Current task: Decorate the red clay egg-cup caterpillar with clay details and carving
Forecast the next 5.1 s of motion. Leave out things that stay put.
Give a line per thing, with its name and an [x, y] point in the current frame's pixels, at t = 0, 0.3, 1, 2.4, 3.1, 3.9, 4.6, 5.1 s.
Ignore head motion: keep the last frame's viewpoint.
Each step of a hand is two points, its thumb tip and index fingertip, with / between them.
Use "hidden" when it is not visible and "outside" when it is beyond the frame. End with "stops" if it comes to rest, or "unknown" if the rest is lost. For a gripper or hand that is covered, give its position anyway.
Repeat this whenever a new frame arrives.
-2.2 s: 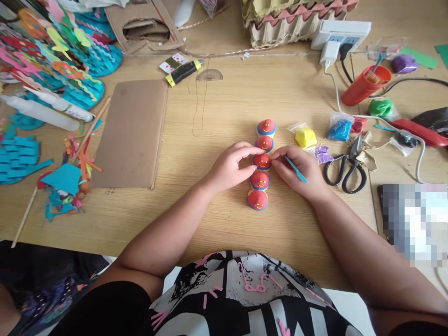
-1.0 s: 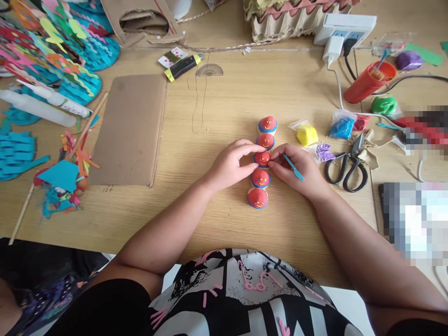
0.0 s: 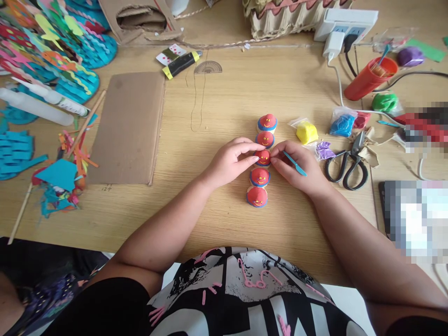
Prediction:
blue plastic sculpting tool: [293, 162] [294, 162] [291, 164] [291, 165] [303, 164] [298, 156] stops
left hand: [257, 158]/[265, 150] [256, 158]/[265, 150] [258, 159]/[265, 151] [255, 149]/[252, 135] [257, 145]/[261, 139] [260, 145]/[266, 138] stops
right hand: [269, 160]/[271, 159] [269, 160]/[271, 159] [260, 166]/[269, 160] [263, 167]/[269, 151] [281, 157]/[282, 157] [277, 154]/[279, 159] stops

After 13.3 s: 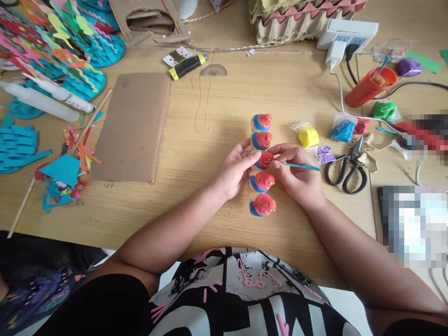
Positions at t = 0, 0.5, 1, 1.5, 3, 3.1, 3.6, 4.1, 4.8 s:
blue plastic sculpting tool: [297, 165] [297, 165] [297, 165] [296, 165] [305, 155] [305, 154] [307, 153] [305, 154] [329, 147]
small clear bag of purple clay: [325, 155] [325, 155] [325, 155] [325, 155] [325, 155] [325, 155] [325, 155] [325, 155] [315, 158]
left hand: [263, 149]/[258, 139] [263, 149]/[258, 139] [263, 149]/[257, 139] [263, 149]/[258, 139] [260, 154]/[250, 139] [256, 155]/[250, 143] [251, 156]/[258, 146] [251, 158]/[260, 146] [244, 150]/[254, 139]
right hand: [271, 162]/[275, 165] [271, 162]/[275, 165] [272, 162]/[275, 166] [270, 162]/[274, 165] [291, 149]/[292, 157] [289, 150]/[291, 157] [286, 150]/[290, 155] [285, 150]/[289, 156] [323, 139]/[331, 137]

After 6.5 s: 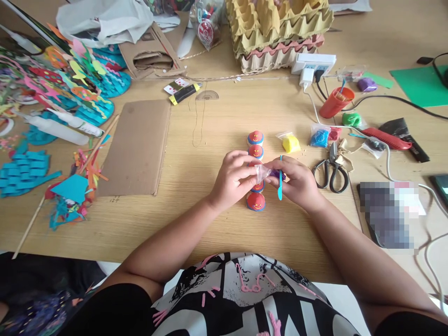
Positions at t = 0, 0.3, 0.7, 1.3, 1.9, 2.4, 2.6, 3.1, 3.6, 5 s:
blue plastic sculpting tool: [281, 182] [285, 178] [291, 181] [290, 183] [289, 182] [307, 164] [302, 167] [299, 169] [296, 171] [297, 179]
small clear bag of purple clay: [268, 174] [265, 167] [266, 170] [265, 171] [264, 172] [287, 147] [280, 152] [275, 156] [272, 155] [273, 171]
left hand: [259, 175]/[262, 173] [256, 169]/[261, 165] [258, 171]/[262, 172] [265, 178]/[264, 173] [262, 175]/[259, 175] [239, 150]/[237, 153] [249, 157]/[244, 154] [251, 159]/[242, 161] [249, 158]/[250, 157] [269, 175]/[259, 183]
right hand: [262, 180]/[260, 171] [266, 177]/[266, 169] [267, 173]/[272, 177] [264, 170]/[271, 181] [262, 175]/[266, 178] [290, 148]/[289, 155] [280, 155]/[281, 161] [277, 158]/[278, 164] [274, 162]/[273, 162] [268, 170]/[269, 173]

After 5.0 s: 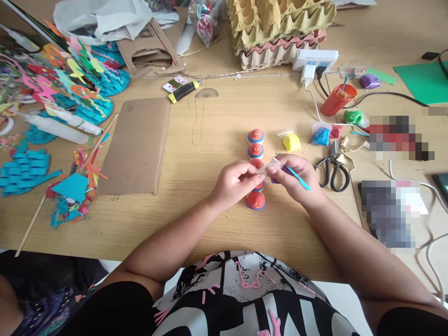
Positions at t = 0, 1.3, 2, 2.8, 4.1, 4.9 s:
blue plastic sculpting tool: [297, 177] [286, 168] [290, 160] [285, 159] stops
small clear bag of purple clay: [273, 170] [304, 160] stops
left hand: [269, 174]/[259, 182] [258, 169]/[256, 152] [264, 157]/[265, 155] [261, 157]/[264, 154] [258, 155]/[261, 155] [257, 155]/[261, 148]
right hand: [268, 169]/[269, 172] [260, 160]/[263, 165] [268, 153]/[265, 158] [263, 154]/[264, 160] [263, 152]/[264, 158] [265, 150]/[265, 154]

